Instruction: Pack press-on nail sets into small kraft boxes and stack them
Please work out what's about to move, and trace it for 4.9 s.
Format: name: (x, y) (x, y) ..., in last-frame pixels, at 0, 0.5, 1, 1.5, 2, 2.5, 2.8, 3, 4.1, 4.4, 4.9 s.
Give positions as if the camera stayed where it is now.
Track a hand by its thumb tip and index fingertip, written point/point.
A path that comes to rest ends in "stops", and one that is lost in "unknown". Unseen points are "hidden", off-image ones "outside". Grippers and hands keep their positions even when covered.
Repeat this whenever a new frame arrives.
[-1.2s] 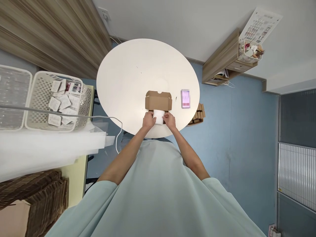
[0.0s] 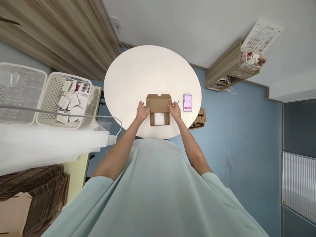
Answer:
small kraft mailer box: (159, 111) (160, 109) (161, 116) (161, 117) (161, 121) (161, 119) (161, 119) (163, 119) (163, 123) (163, 124) (162, 132)
left hand: (150, 108)/(142, 100) (152, 106)/(147, 96) (152, 122)/(153, 112) (151, 125)/(154, 119) (151, 129)/(153, 125) (151, 128)/(152, 123) (152, 126)/(151, 121) (153, 122)/(151, 119) (155, 124)/(154, 120) (155, 124)/(153, 121) (156, 136)/(153, 133)
right hand: (169, 104)/(173, 101) (168, 104)/(172, 97) (169, 123)/(169, 113) (171, 127)/(169, 122) (169, 129)/(168, 125) (169, 128)/(170, 124) (170, 125)/(169, 122) (172, 122)/(170, 122) (172, 124)/(172, 121) (171, 123)/(171, 121) (170, 135)/(170, 133)

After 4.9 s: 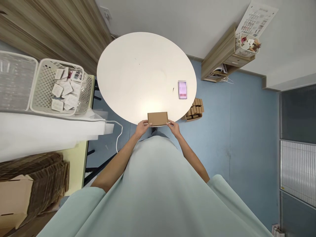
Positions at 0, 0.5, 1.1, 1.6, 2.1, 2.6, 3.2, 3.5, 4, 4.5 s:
small kraft mailer box: (158, 119) (165, 128) (187, 133) (207, 132) (212, 126) (211, 117) (204, 114) (198, 114) (193, 115) (192, 113)
left hand: (151, 123)/(149, 121) (157, 131)/(156, 127) (180, 133)/(177, 130) (200, 134)/(197, 132) (206, 128)/(206, 121) (206, 120)/(205, 117) (202, 118)/(200, 116) (196, 118)/(195, 115) (191, 118)/(190, 116) (192, 120)/(191, 118)
right hand: (166, 122)/(166, 120) (172, 133)/(174, 132) (193, 140)/(194, 139) (214, 138)/(213, 136) (214, 131)/(213, 126) (214, 121)/(210, 117) (208, 116)/(204, 114) (201, 116)/(198, 114) (196, 116)/(193, 115) (199, 116)/(196, 116)

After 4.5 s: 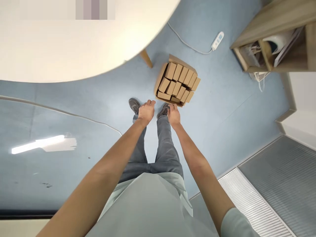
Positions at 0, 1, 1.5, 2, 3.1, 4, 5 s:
left hand: (153, 109)/(155, 103) outside unknown
right hand: (169, 110)/(167, 105) outside unknown

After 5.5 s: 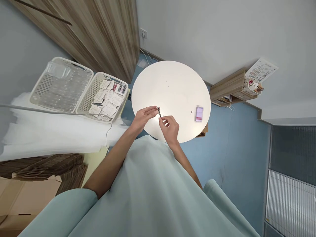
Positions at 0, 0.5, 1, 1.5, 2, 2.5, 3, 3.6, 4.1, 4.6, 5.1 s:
card of dark press-on nails: (159, 113) (158, 113) (156, 116) (155, 115) (156, 114) (162, 116) (163, 116) (165, 120) (156, 121) (151, 121) (148, 121)
left hand: (159, 111)/(158, 107) (155, 111)/(151, 106) (153, 112)/(162, 110) (160, 115)/(153, 107) (163, 117)/(155, 107) (157, 115)/(154, 110) (162, 117)/(159, 113) (166, 120)/(162, 116) (155, 121)/(152, 118) (144, 120)/(143, 117) (118, 115)/(120, 111)
right hand: (161, 118)/(160, 121) (164, 117)/(164, 120) (161, 120)/(159, 124) (156, 122)/(157, 124) (158, 121)/(157, 124) (166, 119)/(166, 122) (170, 120)/(169, 122) (174, 123)/(173, 124) (162, 123)/(164, 114) (150, 126)/(146, 113) (140, 120)/(137, 111)

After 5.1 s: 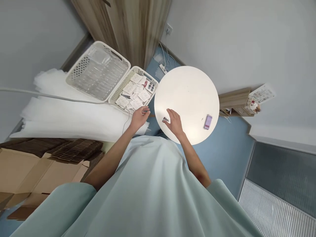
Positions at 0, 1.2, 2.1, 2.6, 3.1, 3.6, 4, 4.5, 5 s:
clear hinged plastic case: hidden hidden (165, 107) (184, 124) (190, 131) (186, 134) (187, 130) (185, 128) (185, 125)
right hand: (165, 120)/(165, 111) (154, 110)/(152, 112) (172, 114)/(172, 112) (182, 131)/(185, 119) (189, 139)/(187, 125) (183, 142)/(183, 130) (183, 137)/(186, 126) (183, 134)/(188, 121) (190, 135)/(185, 134)

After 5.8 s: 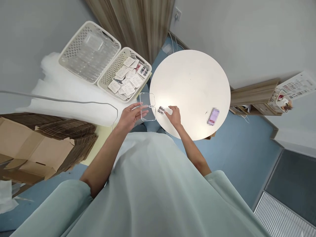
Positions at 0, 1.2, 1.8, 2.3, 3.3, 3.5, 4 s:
card of dark press-on nails: (162, 111) (184, 107) (176, 116) (174, 118) (168, 119) (170, 116) (175, 114)
clear hinged plastic case: (148, 107) (165, 108) (179, 111) (178, 112) (171, 113) (172, 115) (177, 115)
left hand: (145, 107)/(143, 104) (161, 107)/(161, 104) (176, 110)/(175, 105) (175, 111)/(174, 106) (166, 111)/(167, 108) (167, 105)/(169, 106) (176, 108)/(175, 105)
right hand: (165, 111)/(168, 107) (187, 109)/(190, 108) (181, 116)/(181, 114) (177, 117)/(176, 114) (183, 102)/(179, 104) (181, 115)/(180, 113) (180, 122)/(182, 122)

